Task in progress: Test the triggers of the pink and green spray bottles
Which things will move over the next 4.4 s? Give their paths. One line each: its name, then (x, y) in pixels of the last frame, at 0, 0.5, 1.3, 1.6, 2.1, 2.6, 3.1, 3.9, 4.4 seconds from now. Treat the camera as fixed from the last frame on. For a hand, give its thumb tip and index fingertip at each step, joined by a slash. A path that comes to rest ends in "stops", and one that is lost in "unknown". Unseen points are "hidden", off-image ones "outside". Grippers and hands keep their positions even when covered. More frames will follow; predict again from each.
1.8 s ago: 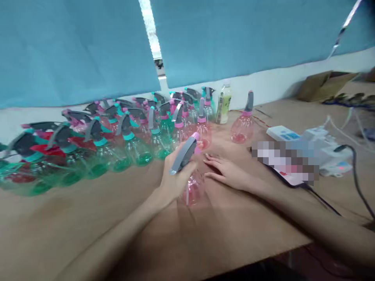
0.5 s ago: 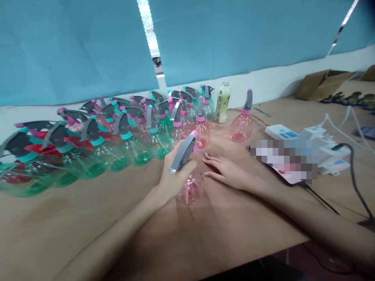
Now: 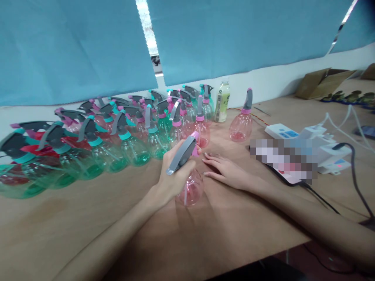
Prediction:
left hand: (192, 163)/(189, 161) (192, 163)/(194, 161) (192, 160)/(192, 156) (194, 161)/(194, 154) (196, 162)/(197, 145) stops

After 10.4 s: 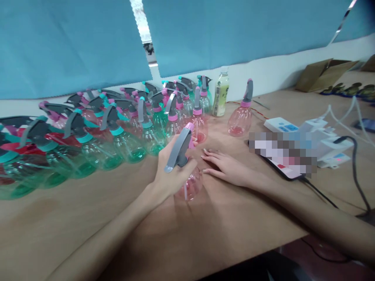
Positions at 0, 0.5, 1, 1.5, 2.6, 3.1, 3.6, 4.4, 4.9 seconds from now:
pink spray bottle with grey trigger head: (185, 167) (186, 166) (186, 166) (187, 165) (235, 133) (223, 120) (218, 114) stops
right hand: (204, 172)/(201, 158) (204, 172)/(201, 158) (204, 172)/(201, 158) (204, 172)/(201, 159) (229, 147)/(231, 126) (219, 130)/(225, 117) (215, 124)/(224, 115) (264, 165)/(262, 152) (277, 164)/(274, 151)

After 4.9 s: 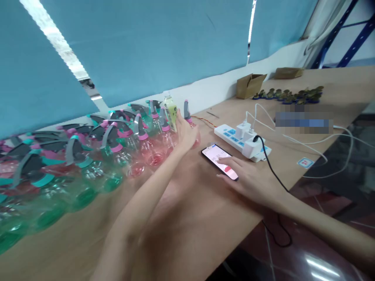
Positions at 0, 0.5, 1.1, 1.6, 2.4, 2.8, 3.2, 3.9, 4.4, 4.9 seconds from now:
pink spray bottle with grey trigger head: (190, 127) (193, 126) (177, 161) (132, 209) (120, 226) (118, 227) (112, 233) (108, 238) (114, 228) (112, 229)
left hand: (195, 127)/(181, 106) (198, 124)/(189, 112) (186, 165)/(178, 154) (134, 218)/(128, 206) (119, 228)/(110, 190) (123, 213)/(121, 185) (106, 225)/(115, 204) (102, 230)/(105, 225) (109, 221)/(112, 209) (111, 218)/(117, 188)
right hand: (221, 175)/(217, 163) (219, 174)/(215, 164) (219, 173)/(214, 163) (216, 178)/(214, 167) (202, 184)/(201, 173) (158, 204)/(155, 198) (144, 210)/(140, 200) (146, 206)/(145, 197) (147, 206)/(144, 194) (146, 211)/(144, 194)

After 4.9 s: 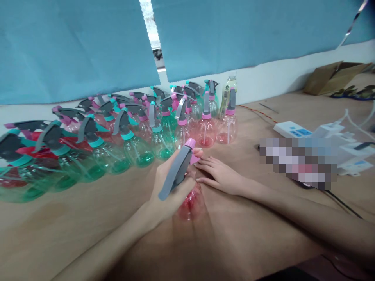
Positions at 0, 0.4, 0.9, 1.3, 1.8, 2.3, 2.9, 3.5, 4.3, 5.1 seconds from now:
left hand: (193, 176)/(201, 150) (193, 173)/(196, 164) (191, 172)/(188, 173) (193, 172)/(189, 175) (195, 173)/(196, 169) (196, 171)/(193, 170) (196, 168)/(195, 158) (194, 168)/(192, 165) (195, 168)/(196, 159) (196, 167)/(198, 160)

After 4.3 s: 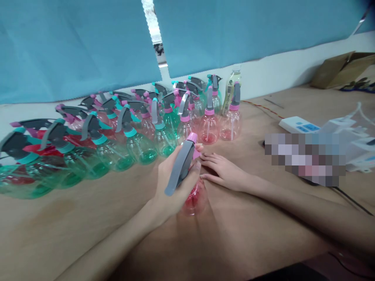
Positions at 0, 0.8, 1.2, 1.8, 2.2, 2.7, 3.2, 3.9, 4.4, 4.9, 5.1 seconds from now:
left hand: (199, 164)/(200, 155) (200, 164)/(202, 156) (200, 165)/(196, 166) (198, 163)/(194, 163) (198, 163)/(197, 159) (198, 163)/(199, 154) (199, 163)/(199, 158) (198, 160)/(197, 167) (198, 163)/(197, 165) (198, 163)/(197, 165) (198, 163)/(200, 154)

